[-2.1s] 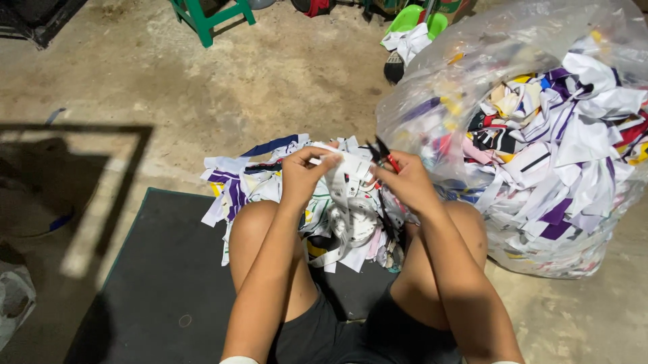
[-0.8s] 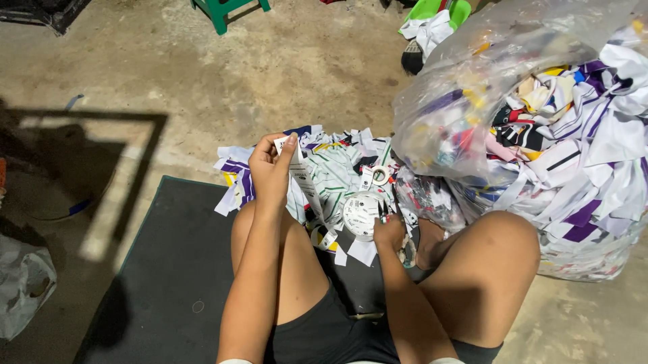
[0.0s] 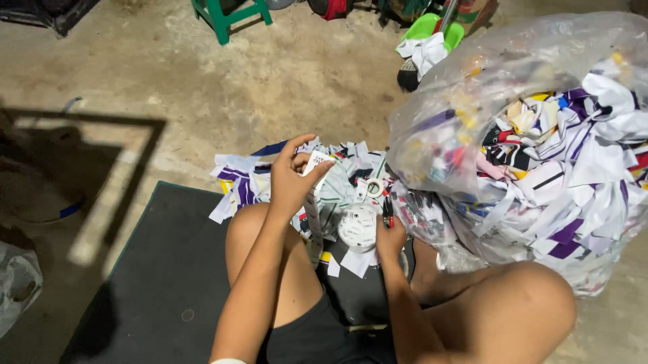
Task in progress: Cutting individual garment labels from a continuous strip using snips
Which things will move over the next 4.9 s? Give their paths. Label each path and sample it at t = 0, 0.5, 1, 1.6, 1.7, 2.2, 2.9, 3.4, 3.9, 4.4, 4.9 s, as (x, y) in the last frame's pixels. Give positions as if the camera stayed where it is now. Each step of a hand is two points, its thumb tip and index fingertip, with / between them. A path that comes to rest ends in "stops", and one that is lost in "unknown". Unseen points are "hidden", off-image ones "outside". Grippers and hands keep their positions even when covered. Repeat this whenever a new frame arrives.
red and green thread snips: (388, 210) (397, 197) (393, 198) (411, 182) (415, 171) (436, 159) (449, 162) (430, 169) (477, 153) (461, 157) (418, 169)
long white printed label strip: (313, 197) (346, 197) (346, 200) (357, 210) (359, 208) (378, 183) (385, 192) (380, 192) (402, 181) (395, 191) (370, 197)
left hand: (330, 163)/(314, 138) (363, 201)/(361, 166) (365, 210)/(366, 172) (362, 217)/(364, 175) (367, 211)/(369, 171) (385, 187)/(383, 166) (393, 173)/(392, 164) (394, 175)/(393, 165) (399, 198)/(401, 151) (401, 200)/(408, 180) (384, 184)/(386, 158)
right hand: (380, 215)/(383, 221) (390, 186)/(368, 186) (366, 202)/(365, 197) (382, 185)/(381, 183) (385, 176)/(383, 175) (409, 164)/(409, 158) (420, 162)/(407, 163) (402, 173)/(404, 174) (439, 151)/(440, 154) (428, 156)/(426, 158) (408, 175)/(409, 171)

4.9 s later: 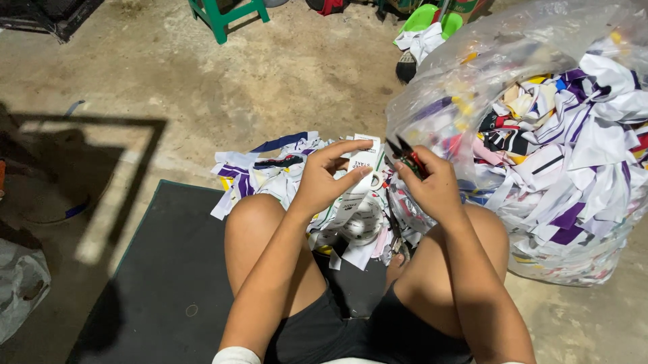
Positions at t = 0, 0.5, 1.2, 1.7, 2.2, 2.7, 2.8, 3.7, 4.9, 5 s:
red and green thread snips: (407, 157) (397, 167) (397, 175) (395, 177) (391, 179) stops
long white printed label strip: (356, 184) (354, 188) (357, 195) stops
left hand: (370, 171)/(371, 145) (369, 168)/(370, 143) (373, 177)/(378, 145) (378, 180)/(382, 145) stops
right hand: (397, 164)/(398, 159) (395, 168)/(397, 163) (399, 172)/(404, 175) (396, 174)/(407, 180) (390, 171)/(402, 182) stops

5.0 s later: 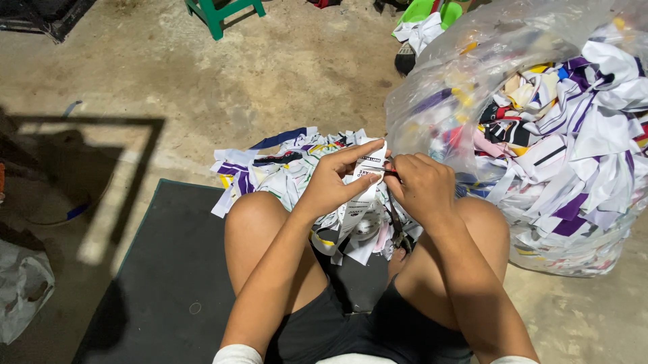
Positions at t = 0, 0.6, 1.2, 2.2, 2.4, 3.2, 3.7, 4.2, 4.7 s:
red and green thread snips: (389, 173) (388, 170) (388, 171) (387, 171) (386, 171) (386, 170) (386, 169) (435, 138) (419, 134)
left hand: (379, 178)/(383, 139) (379, 179)/(384, 140) (379, 177)/(383, 137) (379, 178)/(385, 139) (379, 177)/(384, 138) (378, 176)/(383, 139) (378, 177)/(382, 140) (376, 176)/(371, 128) (394, 163)/(391, 118)
right hand: (387, 168)/(401, 176) (386, 170)/(399, 176) (388, 169)/(399, 173) (386, 170)/(398, 175) (387, 170)/(397, 175) (385, 169)/(397, 173) (385, 168)/(397, 174) (409, 140)/(410, 150) (388, 140)/(398, 136)

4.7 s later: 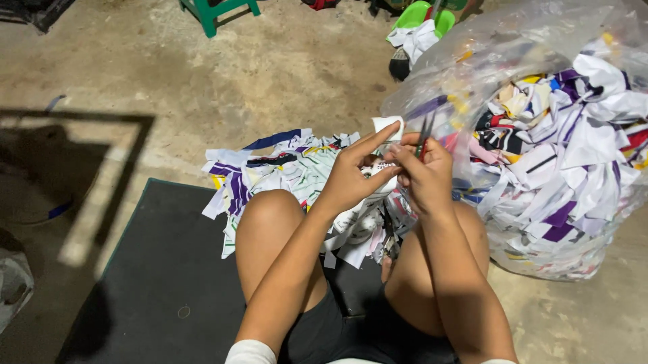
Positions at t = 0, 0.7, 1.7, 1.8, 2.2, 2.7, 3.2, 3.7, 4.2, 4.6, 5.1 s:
red and green thread snips: (422, 140) (425, 159) (371, 221) (373, 223) (370, 210) hidden hidden hidden hidden hidden hidden
long white printed label strip: (367, 194) (365, 205) (322, 220) (317, 220) (307, 226) (318, 215) (332, 196) (326, 194) stops
single white cut label: (390, 131) (394, 152) (352, 222) (353, 222) (353, 221) hidden hidden hidden hidden hidden hidden
left hand: (399, 168)/(397, 122) (390, 189)/(395, 139) (328, 191)/(319, 145) (326, 193)/(319, 149) (309, 203)/(308, 167) (326, 208)/(326, 168) (344, 189)/(344, 150) (339, 183)/(335, 145) (332, 181)/(326, 140) (336, 182)/(331, 142) (336, 183)/(331, 142)
right hand: (392, 145)/(401, 140) (407, 177)/(409, 177) (360, 219)/(362, 222) (361, 224)/(361, 227) (358, 221)/(365, 226) (350, 226)/(345, 211) (356, 231)/(347, 218) (355, 232)/(345, 211) (358, 229)/(350, 205) (352, 233)/(347, 214) (369, 219)/(362, 209)

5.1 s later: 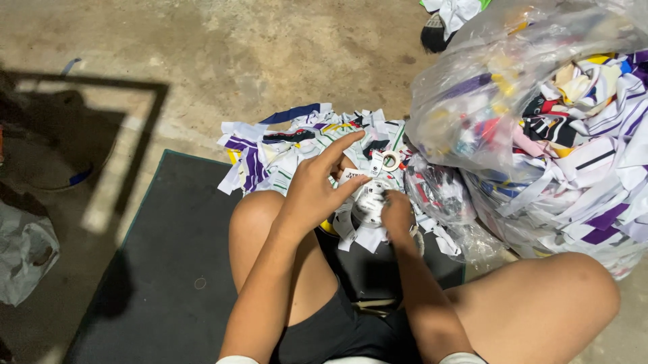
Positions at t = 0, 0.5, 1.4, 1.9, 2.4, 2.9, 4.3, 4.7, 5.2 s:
red and green thread snips: hidden (382, 211) (455, 125) (470, 165) (556, 108) (613, 77) (520, 107) (621, 112) (627, 115)
long white printed label strip: (348, 189) (371, 211) (389, 209) (403, 212) (438, 183) (450, 144) (440, 110) (471, 112) (473, 103)
left hand: (363, 179)/(361, 134) (390, 203)/(393, 147) (409, 184)/(390, 120) (425, 202)/(415, 134) (432, 213)/(430, 144) (426, 180)/(452, 123) (416, 103)/(407, 58) (440, 151)/(437, 89) (415, 137)/(416, 70)
right hand: (387, 206)/(381, 196) (386, 220)/(382, 212) (416, 144)/(412, 145) (424, 187)/(423, 173) (490, 128)/(498, 112) (542, 84)/(551, 77) (459, 118)/(466, 109) (567, 85)/(578, 104) (572, 89)/(584, 114)

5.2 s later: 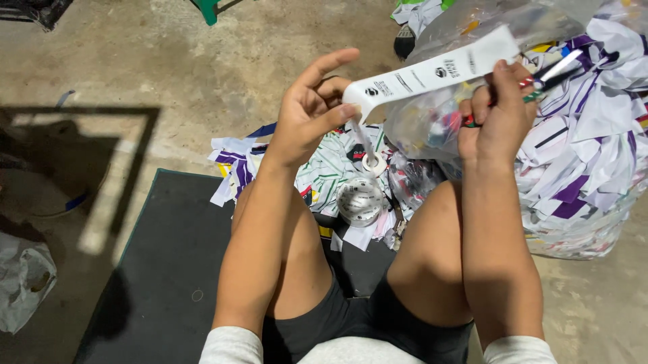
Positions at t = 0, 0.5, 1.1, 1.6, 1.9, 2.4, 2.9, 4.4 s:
red and green thread snips: (542, 81) (369, 121) (386, 140) (396, 144) (411, 98) (407, 106) (399, 113) (511, 93)
long white printed label strip: (410, 81) (323, 97) (342, 171) (355, 182) (350, 173) (351, 177) (358, 173) (327, 101)
left hand: (357, 109)/(353, 54) (310, 69)/(280, 39) (305, 145)/(294, 109) (367, 138)/(370, 141) (362, 114)/(368, 108) (363, 108)/(370, 106) (339, 131)/(335, 110) (235, 79)/(239, 71)
right hand: (496, 65)/(508, 85) (339, 146)/(336, 129) (357, 151)/(352, 146) (372, 155)/(361, 141) (381, 106)/(383, 101) (376, 117)/(375, 113) (375, 130)/(367, 127) (470, 110)/(469, 100)

